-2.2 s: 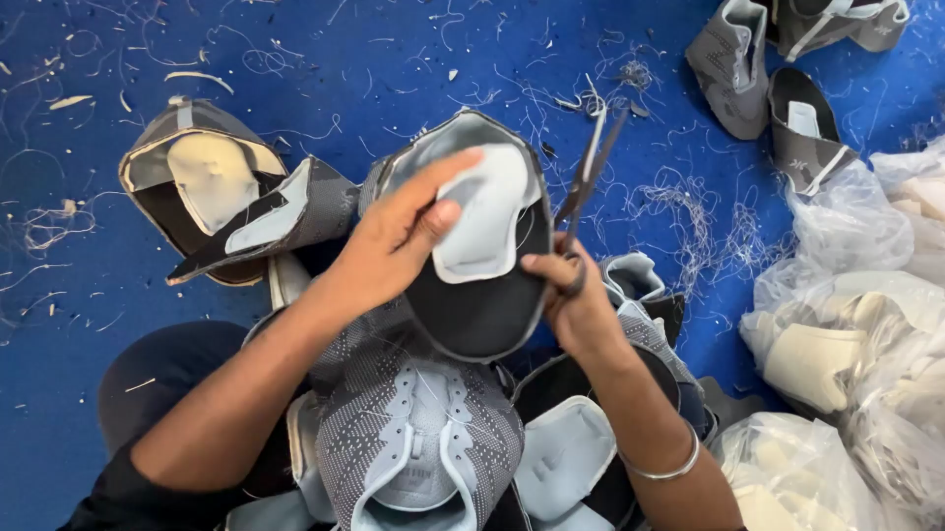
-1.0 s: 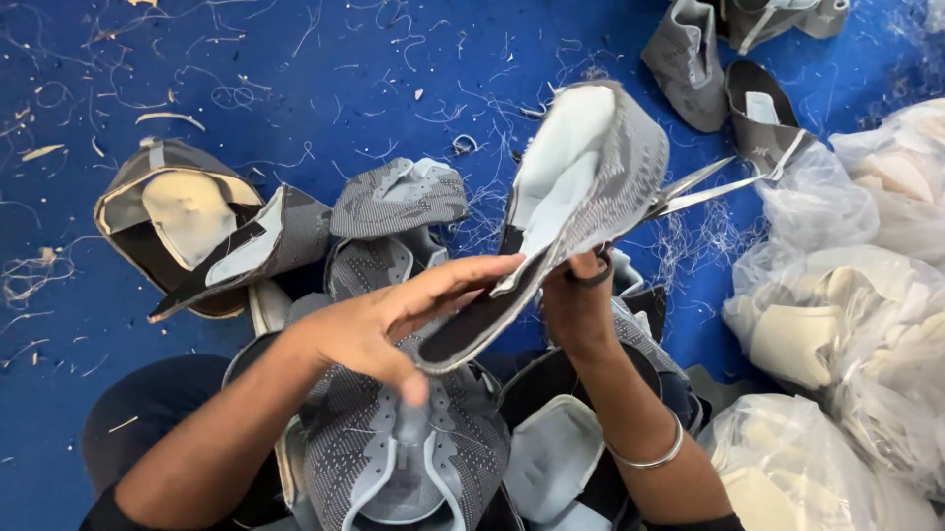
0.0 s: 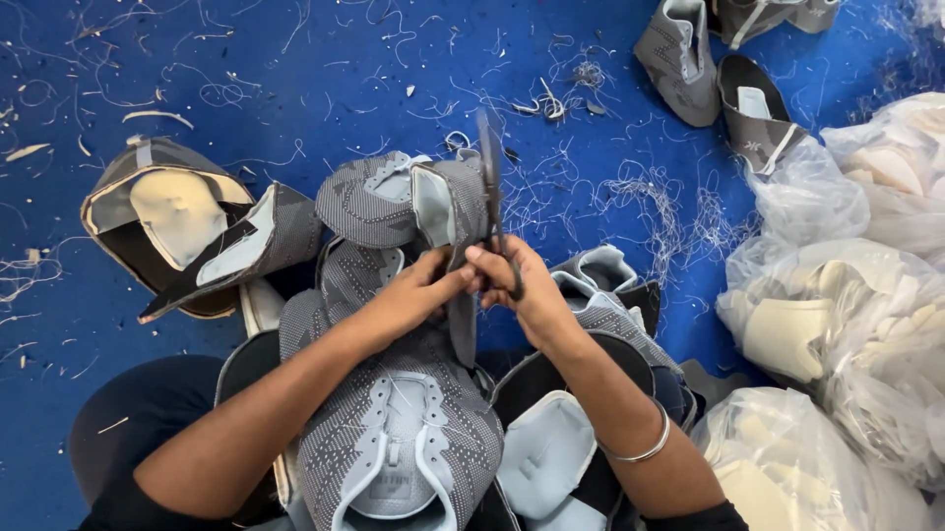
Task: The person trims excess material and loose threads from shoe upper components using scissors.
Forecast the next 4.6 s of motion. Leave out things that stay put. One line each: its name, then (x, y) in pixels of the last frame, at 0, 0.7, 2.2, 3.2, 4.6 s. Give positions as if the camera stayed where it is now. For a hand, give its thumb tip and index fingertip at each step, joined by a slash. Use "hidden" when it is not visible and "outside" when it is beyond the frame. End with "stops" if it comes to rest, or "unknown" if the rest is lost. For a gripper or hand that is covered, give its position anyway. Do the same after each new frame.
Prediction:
metal scissors: (493, 207) (467, 234) (453, 235) (441, 251) (453, 236)
grey knit shoe upper with pale blue tongue: (455, 229) (375, 182) (311, 152) (339, 183) (347, 208)
left hand: (468, 272)/(468, 259) (331, 194)/(344, 169) (285, 164)/(280, 137) (317, 172)/(315, 147) (322, 182)/(329, 171)
right hand: (476, 252)/(474, 257) (468, 280)/(483, 273) (470, 267)/(497, 261) (462, 278)/(491, 267) (460, 274)/(503, 271)

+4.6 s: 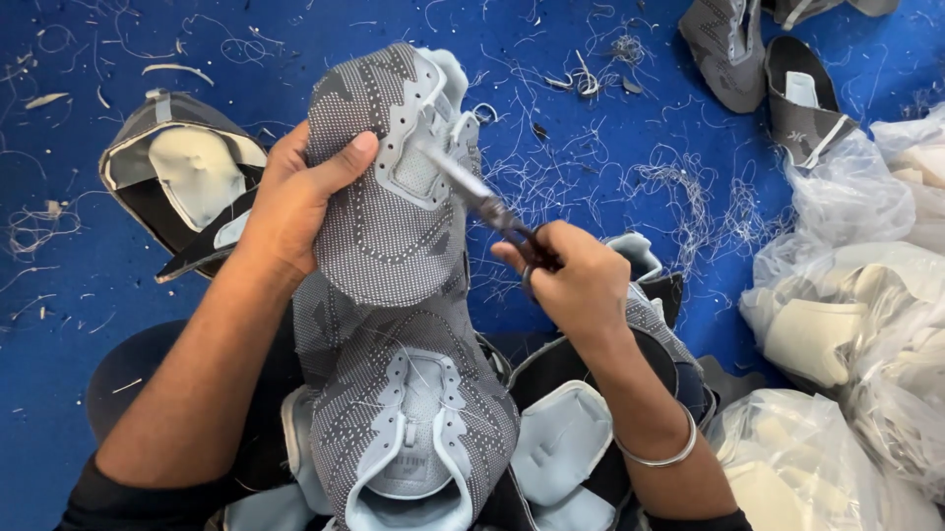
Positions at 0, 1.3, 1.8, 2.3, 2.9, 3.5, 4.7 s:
metal scissors: (495, 212) (514, 197) (505, 198) (604, 164) (585, 171) (496, 211) (548, 173)
grey knit shoe upper with pale blue tongue: (391, 170) (406, 173) (401, 163) (470, 186) (455, 200) (391, 148) (401, 171)
left hand: (370, 140)/(377, 128) (384, 146)/(392, 130) (393, 152)/(401, 134) (422, 228)/(425, 155) (411, 202)/(448, 186) (352, 131)/(371, 116) (353, 134)/(385, 123)
right hand: (497, 252)/(543, 255) (504, 237)/(560, 241) (502, 244)/(551, 251) (540, 218)/(545, 202) (525, 228)/(519, 213) (499, 252)/(533, 254) (520, 220)/(558, 238)

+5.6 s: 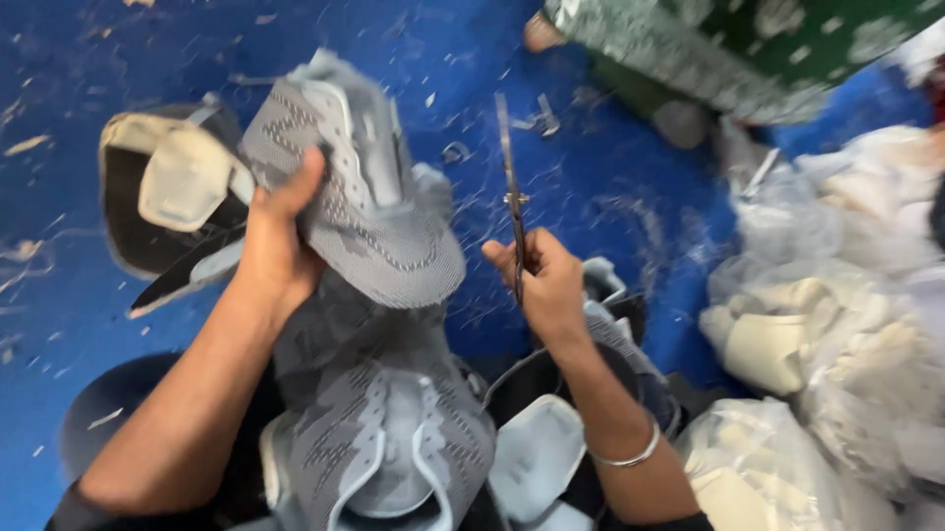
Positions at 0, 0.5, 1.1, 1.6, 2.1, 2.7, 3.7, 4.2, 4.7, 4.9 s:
metal scissors: (515, 202) (550, 205) (635, 225) (564, 190) (720, 251) (678, 225) (629, 218) (616, 218) (621, 211) (622, 188)
grey knit shoe upper with pale blue tongue: (354, 180) (462, 190) (535, 174) (453, 238) (810, 144) stops
grey knit shoe upper with cream-looking lining: (170, 184) (170, 184) (170, 184) (170, 184) (170, 184) (207, 179) (212, 161) (216, 152) outside (516, 76)
flattened grey shoe upper with black inside: (199, 273) (199, 273) (199, 273) (199, 273) (199, 273) (199, 273) (320, 222) (317, 217) (396, 168) (559, 293)
left hand: (305, 149)/(336, 135) (480, 335)/(493, 255) (422, 234)/(423, 220) (399, 204)/(398, 191) (404, 201)/(402, 185) (306, 168)/(230, 150) (297, 183)/(230, 169) (260, 157)/(245, 172) (229, 80)/(239, 71) (369, 149)/(386, 160)
right hand: (489, 249)/(512, 264) (488, 257)/(510, 229) (588, 223)/(583, 224) (540, 236)/(530, 233) (717, 217)/(700, 231) (663, 205)/(652, 221) (602, 216)/(591, 227) (590, 220)/(580, 235) (592, 216)/(580, 228) (579, 221)/(563, 229)

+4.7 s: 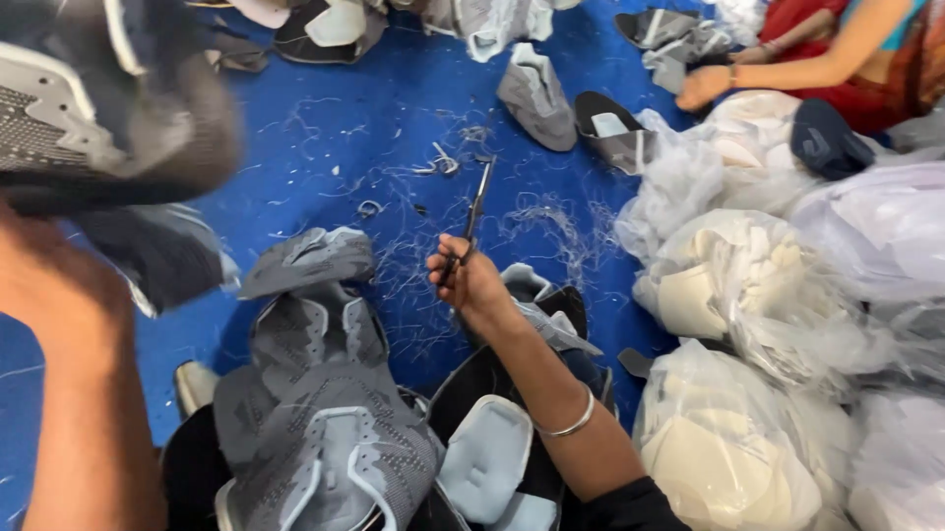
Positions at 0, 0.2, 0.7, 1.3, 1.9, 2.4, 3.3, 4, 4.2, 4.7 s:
metal scissors: (471, 224) (461, 205) (454, 219) (339, 322) (353, 299) (388, 288) (363, 319) (379, 320) (369, 316) (427, 243)
grey knit shoe upper with cream-looking lining: (111, 103) (265, 150) (338, 263) (182, 234) (177, 236) (130, 234) (188, 240) (265, 260) (242, 253) (265, 266)
flattened grey shoe upper with black inside: (160, 254) (251, 305) (234, 342) (189, 367) (213, 353) (218, 321) (283, 330) (302, 365) stops
left hand: (35, 224)/(50, 213) (176, 244)/(210, 248) (341, 312)/(352, 313) (147, 261)/(190, 237) (127, 269)/(177, 237) (108, 269)/(173, 228) (169, 274)/(239, 247) (235, 288)/(261, 266) (202, 281)/(236, 256) (249, 313)/(258, 277)
right hand: (448, 236)/(444, 250) (433, 244)/(430, 256) (413, 284)/(417, 269) (383, 372)/(397, 336) (397, 342)/(413, 317) (398, 347)/(440, 323) (390, 370)/(426, 333) (376, 365)/(415, 337) (389, 357)/(423, 339) (416, 307)/(417, 316)

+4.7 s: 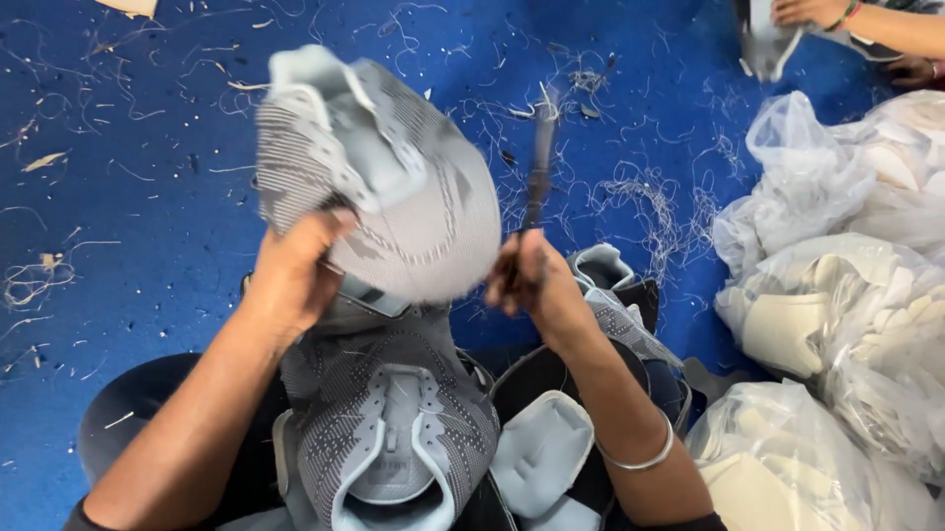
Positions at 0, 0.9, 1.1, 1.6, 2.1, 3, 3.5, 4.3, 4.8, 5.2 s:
metal scissors: (537, 184) (479, 264) (475, 253) (463, 246) (471, 243) (469, 242) (460, 254) (466, 250) (469, 244) (460, 243)
grey knit shoe upper with cream-looking lining: (376, 174) (333, 145) (335, 148) (343, 157) (348, 158) (343, 160) (344, 158) (353, 162) (352, 160) (354, 169)
left hand: (340, 217)/(352, 176) (324, 190)/(319, 162) (331, 194)/(328, 169) (335, 194)/(340, 176) (340, 195)/(343, 175) (337, 192)/(338, 173) (341, 191)/(341, 169) (378, 211)/(362, 180) (385, 217)/(367, 186) (384, 219)/(367, 187)
right hand: (506, 253)/(502, 261) (472, 321)/(515, 300) (470, 306)/(516, 296) (471, 284)/(512, 286) (465, 289)/(518, 288) (463, 283)/(520, 282) (458, 293)/(513, 290) (474, 272)/(520, 279) (479, 269)/(524, 275) (477, 264)/(515, 267)

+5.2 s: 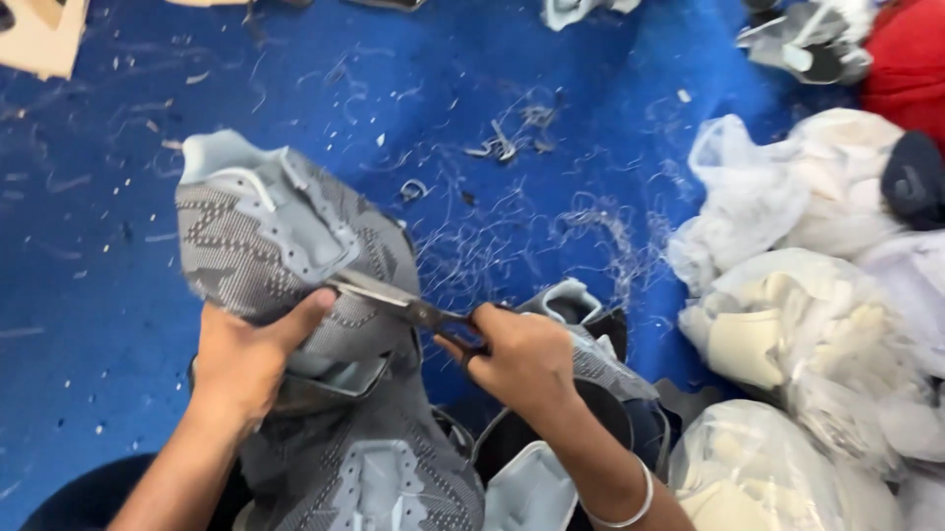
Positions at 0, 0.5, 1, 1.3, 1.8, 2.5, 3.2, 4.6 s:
metal scissors: (421, 314) (415, 316) (546, 260) (539, 255) (478, 257) (441, 296) (430, 291) (552, 264)
grey knit shoe upper with cream-looking lining: (292, 243) (309, 252) (400, 259) (393, 264) (369, 284) (310, 249) (306, 265) (421, 317)
left hand: (331, 298)/(309, 260) (336, 308)/(321, 266) (383, 350)/(375, 289) (336, 320)/(349, 268) (306, 287)/(335, 261) (266, 260)/(271, 232) (266, 274)/(269, 232) (357, 342)/(391, 280)
right hand: (441, 336)/(484, 336) (435, 344)/(474, 341) (474, 317)/(487, 285) (468, 328)/(475, 283) (460, 324)/(454, 305) (449, 330)/(484, 325) (444, 320)/(481, 330) (480, 350)/(461, 293)

